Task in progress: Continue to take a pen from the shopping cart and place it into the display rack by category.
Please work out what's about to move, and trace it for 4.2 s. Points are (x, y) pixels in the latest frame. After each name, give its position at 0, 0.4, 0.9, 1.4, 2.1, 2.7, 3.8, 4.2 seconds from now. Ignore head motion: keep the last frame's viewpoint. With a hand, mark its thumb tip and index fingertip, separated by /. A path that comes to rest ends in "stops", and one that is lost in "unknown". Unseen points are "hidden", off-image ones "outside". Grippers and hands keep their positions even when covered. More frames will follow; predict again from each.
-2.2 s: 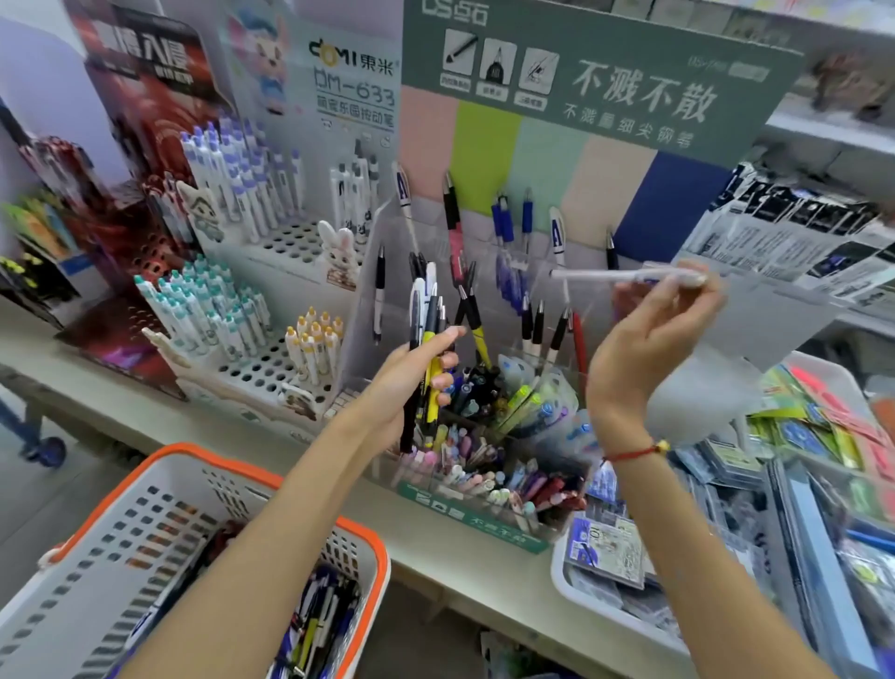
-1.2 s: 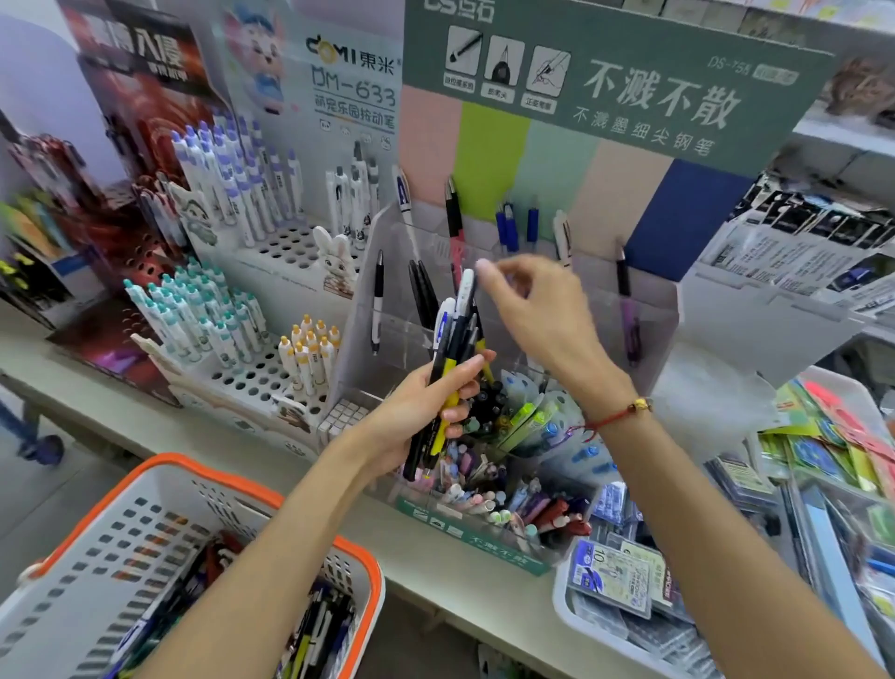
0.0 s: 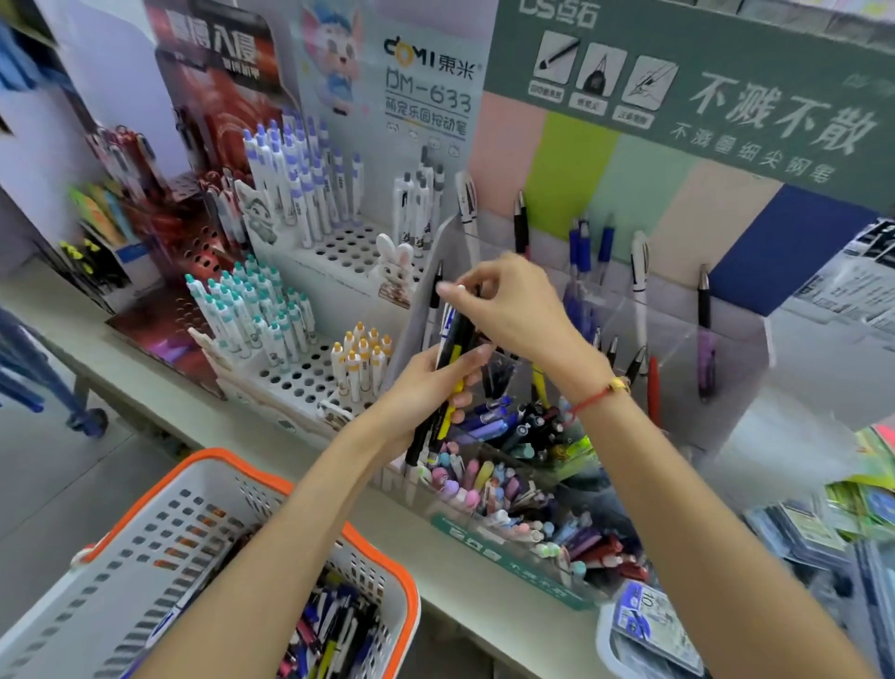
bunch of assorted pens: (442, 381) (559, 383) (536, 404) (532, 404) (554, 432) (485, 406) (464, 420) (487, 433)
white pen with blue clip: (445, 336) (580, 349) (679, 298) (655, 276) (656, 296) stops
yellow and black pen: (453, 396) (547, 406) (533, 411) (533, 410) (562, 436) (549, 375) stops
yellow and black pen: hidden hidden hidden hidden (572, 390) (491, 373) (535, 372) hidden
pink and black pen: hidden hidden hidden hidden hidden (497, 392) (477, 402) (507, 414)
slim black pen: hidden hidden hidden hidden hidden (467, 440) (450, 433) (469, 449)
left hand: (490, 350)/(482, 364) (598, 390)/(599, 396) (579, 363)/(599, 375) (563, 369)/(580, 373) (589, 398)/(601, 423) (504, 381)/(527, 396) (490, 384)/(521, 374) (521, 400)/(545, 392)
right hand: (442, 276)/(456, 290) (625, 288)/(623, 288) (748, 226)/(752, 213) (645, 257)/(663, 252) (599, 371)/(594, 386) (551, 325)/(552, 327) (547, 332)/(561, 334) (528, 343)/(523, 347)

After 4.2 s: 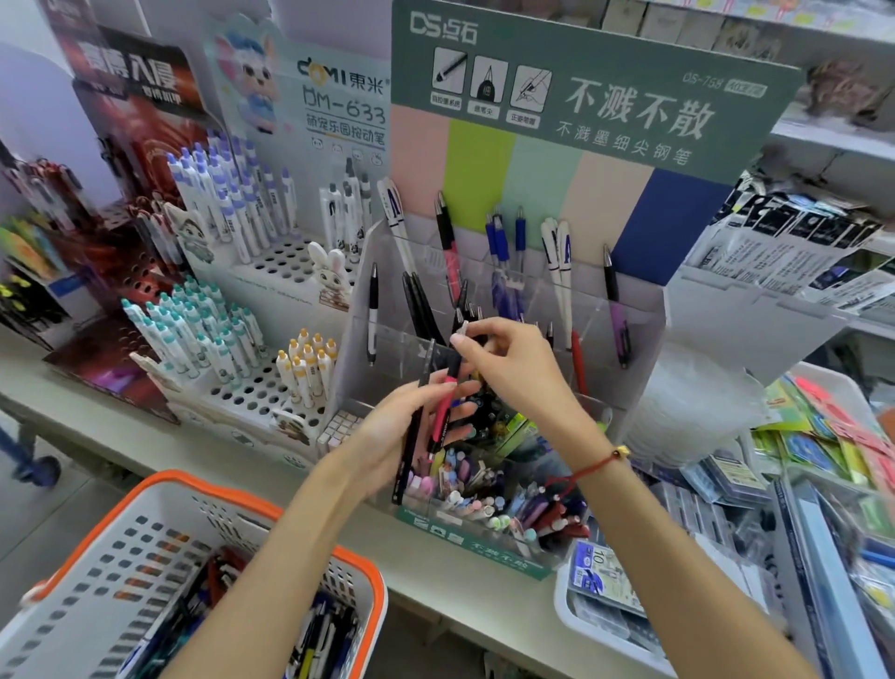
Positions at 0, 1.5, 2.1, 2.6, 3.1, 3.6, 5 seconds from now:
pink and black pen: (446, 399) (449, 250) (449, 250) (449, 250) hidden hidden hidden
slim black pen: (411, 434) (406, 341) (419, 324) hidden hidden hidden hidden
left hand: (454, 383)/(478, 374) (414, 321)/(422, 300) (393, 378)/(384, 306) (327, 411)/(326, 397) outside outside outside
right hand: (455, 330)/(453, 334) (421, 281)/(409, 291) (431, 306)/(435, 303) (355, 399)/(347, 385) outside outside outside

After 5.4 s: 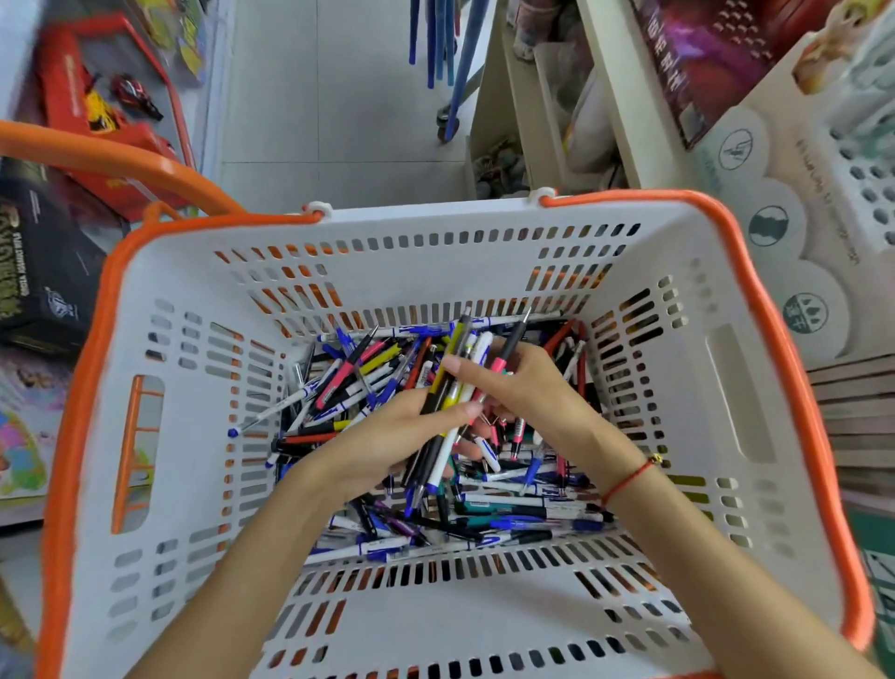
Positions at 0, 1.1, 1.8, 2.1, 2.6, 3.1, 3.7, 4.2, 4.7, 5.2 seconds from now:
bunch of assorted pens: (447, 413) (437, 408) (437, 418) (444, 413) (443, 417) (446, 417) (399, 387) (407, 390) (440, 431) (429, 414)
pink and black pen: (496, 367) (463, 425) (462, 432) (469, 432) (470, 434) (468, 442) hidden hidden hidden hidden
left hand: (481, 402)/(491, 403) (478, 400)/(465, 391) (471, 417)/(477, 400) (476, 427)/(481, 409) (478, 425)/(445, 387) (488, 437)/(459, 396) (419, 353)/(429, 338) (444, 361)/(454, 354) (486, 440)/(492, 433) (461, 405)/(475, 407)
right hand: (448, 357)/(471, 389) (462, 375)/(472, 374) (462, 352)/(466, 369) (481, 366)/(486, 377) (465, 372)/(475, 387) (495, 317)/(494, 324) (448, 392)/(459, 375) (431, 440)/(454, 444) (476, 330)/(448, 346) (571, 278)/(548, 279)

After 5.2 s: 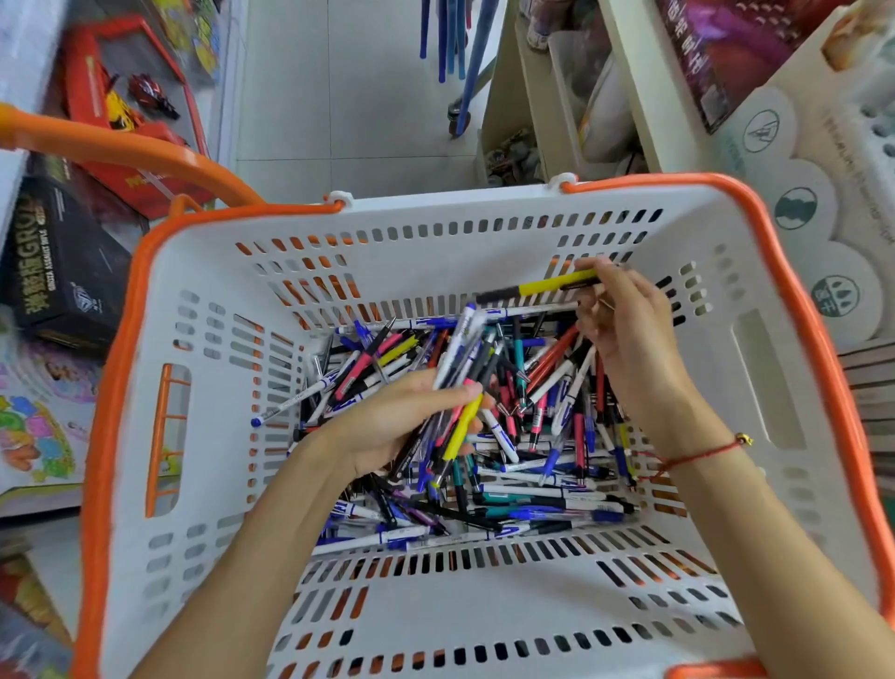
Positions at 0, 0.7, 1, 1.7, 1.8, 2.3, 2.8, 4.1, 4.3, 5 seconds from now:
bunch of assorted pens: (450, 399) (434, 381) (442, 390) (464, 451) (462, 452) (436, 391) (411, 371) (524, 392) (654, 384) outside
white pen with blue clip: hidden hidden hidden (478, 382) (492, 365) (492, 274) (436, 326) (574, 380) (725, 393) hidden
left hand: (482, 390)/(496, 392) (469, 348)/(484, 342) (486, 370)/(493, 359) (508, 449)/(522, 438) (507, 447)/(520, 439) (460, 351)/(473, 338) (421, 340)/(451, 311) (629, 370)/(573, 356) (770, 381)/(722, 365) outside
right hand: (593, 262)/(570, 264) (477, 415)/(496, 404) (484, 380)/(508, 415) (499, 314)/(501, 354) (521, 290)/(505, 333) (552, 282)/(539, 285) (472, 373)/(476, 367) (590, 293)/(599, 365) (730, 285)/(723, 372) unknown

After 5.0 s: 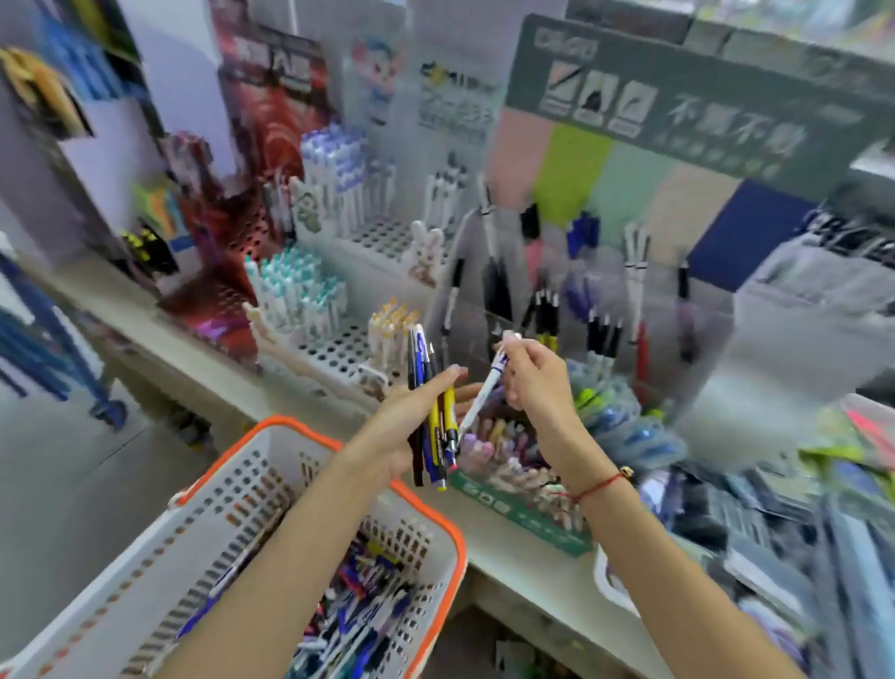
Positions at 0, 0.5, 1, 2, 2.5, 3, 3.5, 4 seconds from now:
bunch of assorted pens: (429, 409) (527, 366) (558, 353) (579, 354) (553, 348) (559, 371) (509, 361) (504, 368)
white pen with blue clip: (485, 388) (736, 273) (630, 265) (636, 261) stops
white pen with blue clip: (420, 364) (520, 322) (557, 307) (729, 263) (637, 277) (645, 261) stops
yellow and black pen: (449, 413) (541, 382) (571, 361) (578, 369) (564, 354) (575, 373) (620, 300) (557, 338)
yellow and black pen: hidden hidden hidden hidden hidden (548, 390) (512, 373) (501, 379)
blue pen: hidden hidden hidden hidden (544, 327) (562, 339) (530, 347) (497, 354)
left hand: (461, 373)/(475, 378) (561, 335)/(570, 341) (592, 316)/(594, 336) (623, 332)/(618, 346) (577, 326)/(592, 340) (596, 341)/(606, 361) (531, 319)/(552, 333) (540, 328)/(554, 328)
right hand: (502, 332)/(490, 361) (812, 260)/(788, 271) (639, 223)/(648, 240) (828, 229)/(780, 241) (638, 222)/(650, 240) (593, 308)/(586, 345) (648, 278)/(649, 291) (543, 309)/(576, 316)

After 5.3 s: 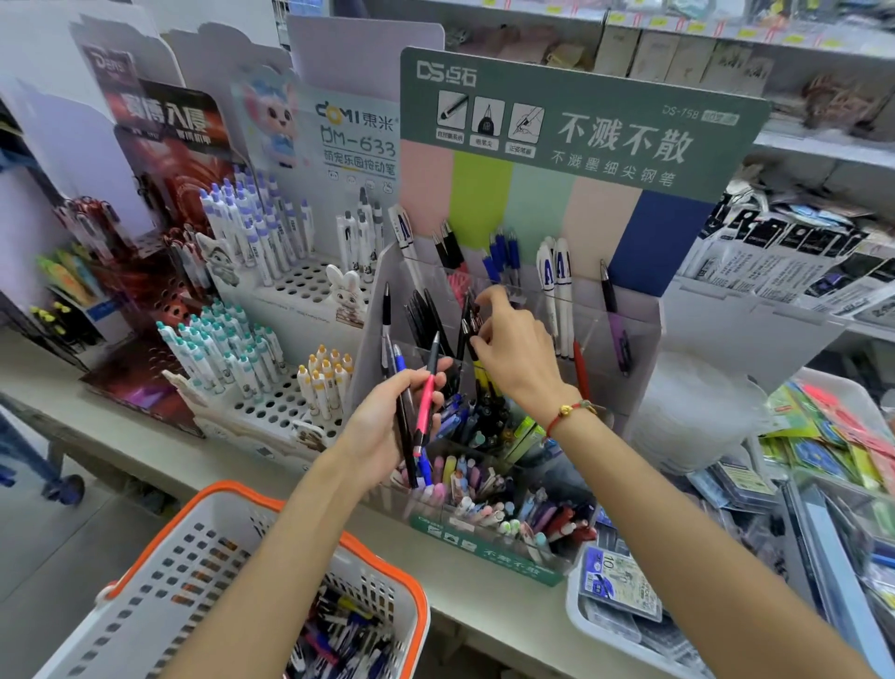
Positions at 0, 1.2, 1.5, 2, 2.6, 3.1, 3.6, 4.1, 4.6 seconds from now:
bunch of assorted pens: (413, 413) (396, 390) (406, 385) (476, 390) hidden hidden hidden hidden hidden
yellow and black pen: (477, 350) (479, 368) (479, 368) (479, 368) (479, 368) (479, 368) (479, 368) (479, 368) hidden
pink and black pen: (425, 399) (452, 256) (457, 269) (457, 269) (457, 269) (457, 269) hidden hidden hidden
blue pen: (413, 420) (404, 391) (415, 383) (483, 391) (534, 247) (501, 267) (501, 252) stops
slim black pen: (401, 420) (389, 393) (401, 389) (470, 386) (450, 380) (469, 354) (452, 362) (451, 331) (427, 339)
left hand: (433, 373)/(460, 363) (407, 351)/(410, 354) (415, 343)/(429, 343) (502, 338)/(521, 342) (453, 331)/(486, 332) (442, 329)/(468, 333) (470, 333)/(470, 344) (398, 388)/(404, 332) (389, 387)/(405, 332)
right hand: (475, 331)/(480, 303) (452, 233)/(454, 219) (449, 251)/(450, 248) (504, 316)/(499, 323) (566, 198)/(567, 191) (496, 238)/(509, 220) (442, 290)/(438, 287) (444, 286)/(454, 274) (440, 325)/(429, 282)

